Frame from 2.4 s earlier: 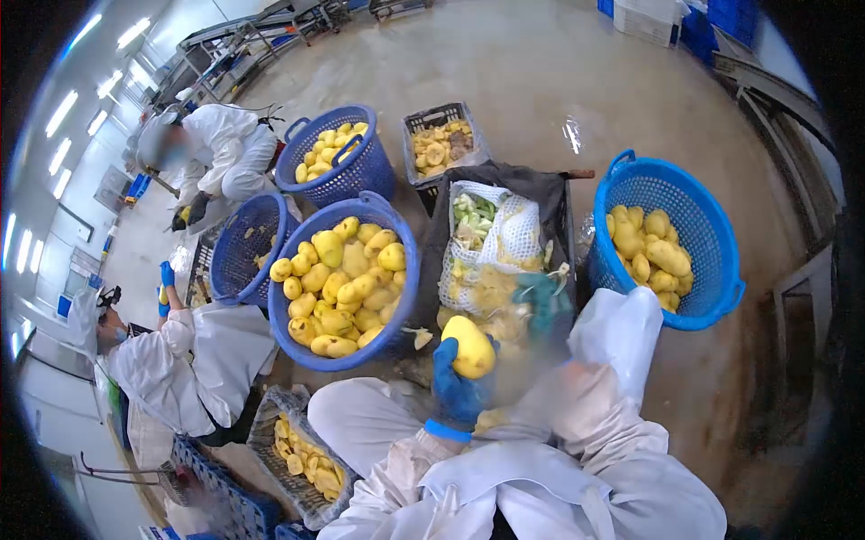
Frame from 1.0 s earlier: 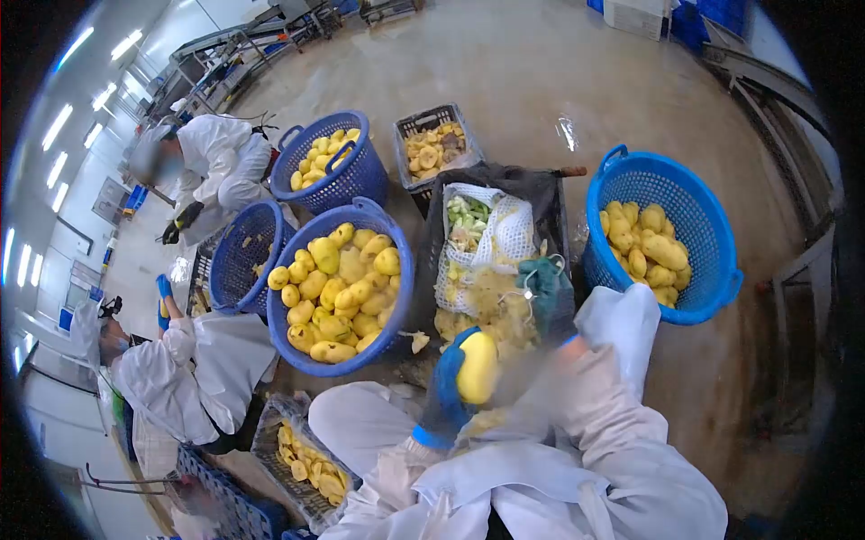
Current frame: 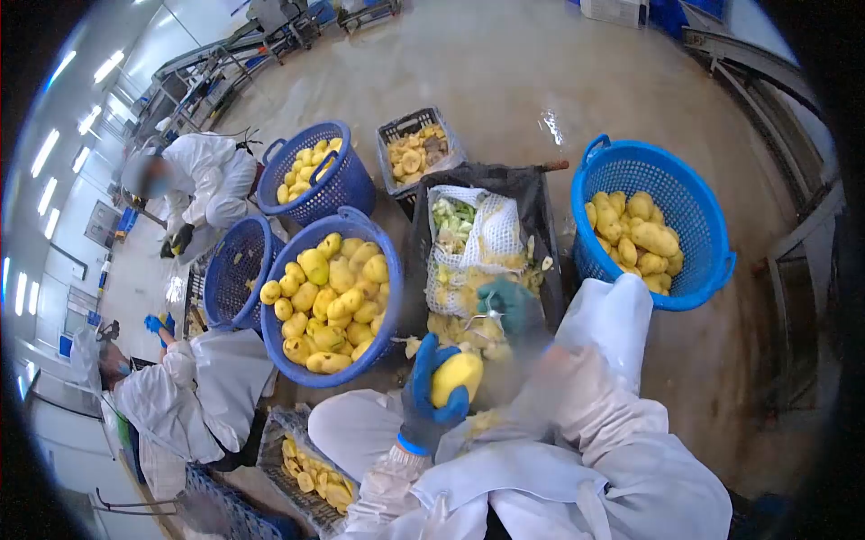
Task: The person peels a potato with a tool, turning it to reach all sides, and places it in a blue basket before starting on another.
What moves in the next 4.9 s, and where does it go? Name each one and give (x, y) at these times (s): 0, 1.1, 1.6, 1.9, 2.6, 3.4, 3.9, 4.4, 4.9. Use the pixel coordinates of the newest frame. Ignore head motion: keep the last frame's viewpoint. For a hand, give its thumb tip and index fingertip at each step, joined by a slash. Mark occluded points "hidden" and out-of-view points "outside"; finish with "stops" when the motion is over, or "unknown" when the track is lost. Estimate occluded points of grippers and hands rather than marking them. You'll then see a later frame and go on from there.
yellow potato: (457, 378) (459, 371) (460, 372) (456, 365) (466, 371) (456, 364) (472, 368) stops
metal wire peeler: (484, 324) (476, 308) (463, 361) (482, 347) (515, 276) (501, 301) (488, 316) (491, 302) (480, 322)
left hand: (461, 385)/(432, 340) (432, 355)/(460, 345) (430, 356)/(463, 347) (429, 355)/(464, 344) (469, 373)/(458, 348) (440, 358)/(447, 337) (457, 364)/(461, 339) (475, 375)/(459, 346) (452, 363)/(457, 339)
right hand: (490, 290)/(475, 297) (498, 294)/(480, 297) (492, 299)/(471, 304) (495, 298)/(476, 300) (511, 270)/(501, 274) (507, 266)/(494, 264) (513, 267)/(491, 271) (500, 276)/(487, 277) (504, 279)/(493, 282)

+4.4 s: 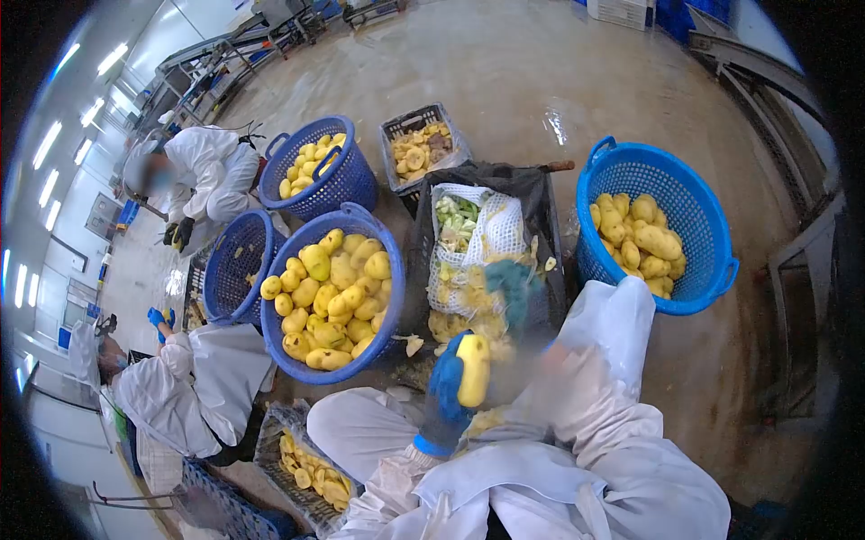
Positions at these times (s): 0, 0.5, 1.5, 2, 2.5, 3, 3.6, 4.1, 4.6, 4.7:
yellow potato: (473, 370) (471, 367) (463, 366) (461, 364) (456, 362) (467, 373) (461, 361) (466, 363) (468, 367) (466, 370)
metal wire peeler: (495, 302) (483, 322) (476, 332) (497, 311) (499, 306) (477, 326) (478, 334) (470, 355) (478, 329) (512, 290)
left hand: (477, 376)/(461, 346) (454, 363)/(459, 339) (449, 367)/(453, 346) (476, 379)/(452, 353) (483, 375)/(457, 345) (440, 359)/(472, 351) (436, 352)/(459, 340) (444, 360)/(462, 346) (451, 360)/(464, 339) (443, 356)/(464, 341)
right hand: (504, 276)/(491, 277) (508, 279)/(497, 282) (492, 290)/(477, 295) (492, 302)/(479, 293) (511, 283)/(494, 289) (506, 281)/(489, 285) (511, 291)/(489, 295) (500, 301)/(480, 308) (509, 284)/(492, 285) (530, 264)/(512, 265)

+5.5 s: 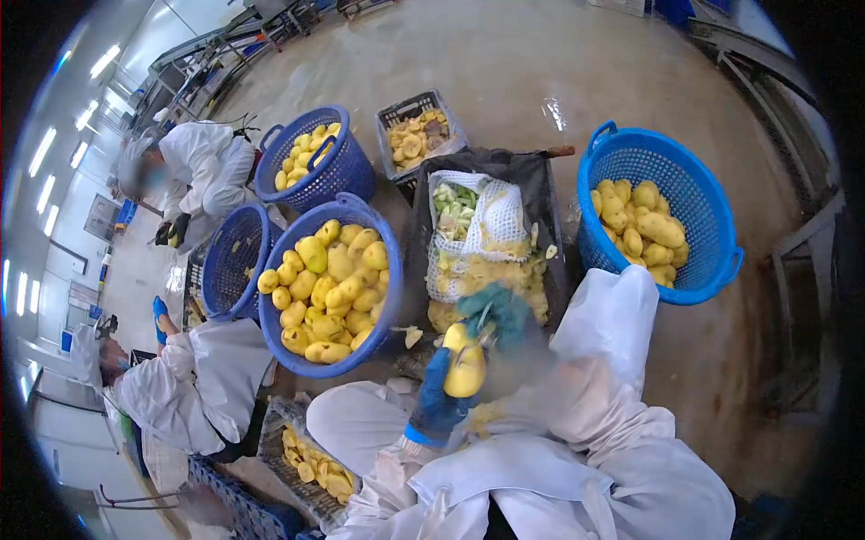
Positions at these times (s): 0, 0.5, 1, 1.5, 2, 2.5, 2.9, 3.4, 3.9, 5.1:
metal wire peeler: (474, 343) (500, 297) (497, 294) (480, 329) (466, 347) (467, 348) (509, 297) (502, 332) (476, 357) (501, 320)
left hand: (437, 353)/(461, 338) (432, 350)/(458, 339) (435, 351)/(464, 338) (431, 341)/(461, 332) (476, 367)/(462, 333) (448, 349)/(451, 329) (425, 337)/(442, 321) (478, 389)/(483, 353) (491, 392)/(487, 354) (492, 383)/(464, 340)
right hand: (509, 282)/(480, 293) (502, 278)/(486, 284) (507, 269)/(488, 277) (504, 284)/(484, 292) (488, 296)/(470, 304) (501, 286)/(485, 297) (514, 276)/(495, 279) (518, 288)/(485, 304) (489, 296)/(474, 299) (514, 286)/(500, 284)

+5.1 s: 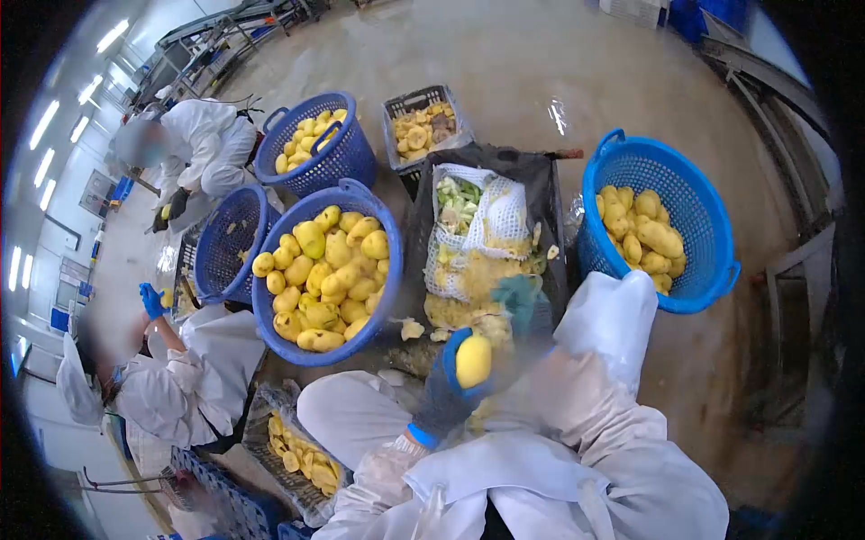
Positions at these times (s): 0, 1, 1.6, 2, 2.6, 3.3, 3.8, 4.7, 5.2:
yellow potato: (473, 362) (462, 361) (450, 351) (304, 171) hidden hidden hidden hidden hidden
yellow potato: (341, 279) (341, 279) (341, 279) (339, 276) (338, 271) (426, 312) (449, 360) (462, 366) (464, 360)
metal wire peeler: (503, 316) (510, 311) (506, 249) (535, 252) (523, 259) (457, 296) (455, 311) (492, 285) (478, 324)
left hand: (493, 379)/(467, 334) (480, 375)/(453, 331) (420, 345)/(473, 335) (298, 184)/(317, 171) (352, 287)/(339, 261) (401, 297)/(436, 285) (427, 342)/(460, 330) (480, 382)/(463, 336) (484, 384)/(459, 332)
right hand: (519, 283)/(505, 281) (528, 265)/(503, 269) (513, 232)/(505, 225) (552, 200)/(539, 210) (528, 207)/(520, 218) (455, 276)/(443, 270) (473, 267)/(460, 268) (499, 252)/(481, 261) (498, 267)/(483, 274)

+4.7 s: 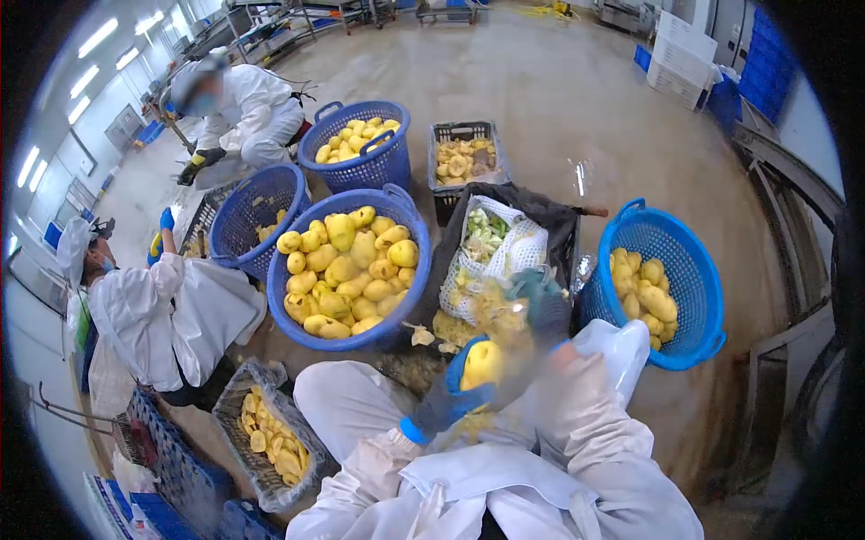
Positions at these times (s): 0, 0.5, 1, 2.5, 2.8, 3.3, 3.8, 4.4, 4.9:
yellow potato: (481, 367) (484, 362) (480, 367) (476, 362) (473, 363) (469, 352) (470, 353) (472, 353) (477, 358)
metal wire peeler: (518, 304) (496, 337) (504, 331) (524, 312) (491, 347) (478, 357) (511, 337) (491, 343) (492, 339)
left hand: (491, 387)/(482, 344) (493, 390)/(480, 339) (487, 385)/(463, 331) (460, 354)/(473, 340) (447, 352)/(466, 349) (444, 337)/(470, 334) (460, 339)/(469, 329) (464, 347)/(471, 334) (494, 384)/(478, 340)
right hand: (530, 277)/(513, 282) (525, 290)/(509, 294) (512, 298)/(501, 300) (535, 298)/(518, 296) (522, 308)/(502, 311) (515, 316)/(493, 318) (525, 315)/(505, 312) (527, 308)/(505, 309) (520, 298)/(495, 303)

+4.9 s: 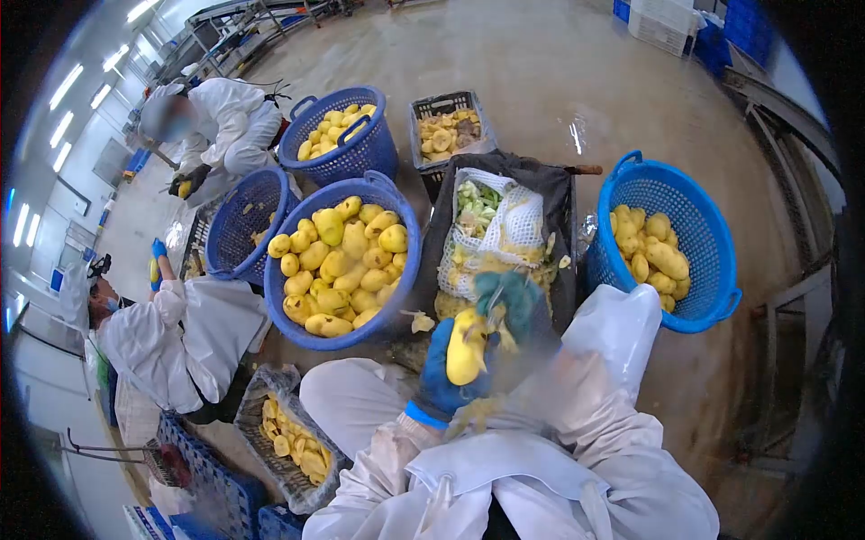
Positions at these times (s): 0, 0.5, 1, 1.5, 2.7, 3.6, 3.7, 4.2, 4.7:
metal wire peeler: (484, 324) (481, 335) (517, 278) (512, 295) (509, 291) (499, 310) (471, 345) (513, 294) (520, 278)
left hand: (491, 371)/(470, 326) (484, 367)/(473, 331) (479, 374)/(475, 323) (492, 382)/(468, 318) (432, 339)/(469, 332) (444, 334)/(470, 321) (443, 333)/(471, 323) (449, 336)/(467, 324) (484, 358)/(472, 326)
right hand: (509, 276)/(484, 284) (509, 286)/(495, 282) (520, 264)/(501, 266) (530, 258)/(507, 265) (518, 270)/(498, 272) (521, 278)/(499, 281) (508, 288)/(488, 291) (522, 274)/(501, 283) (531, 257)/(511, 261)

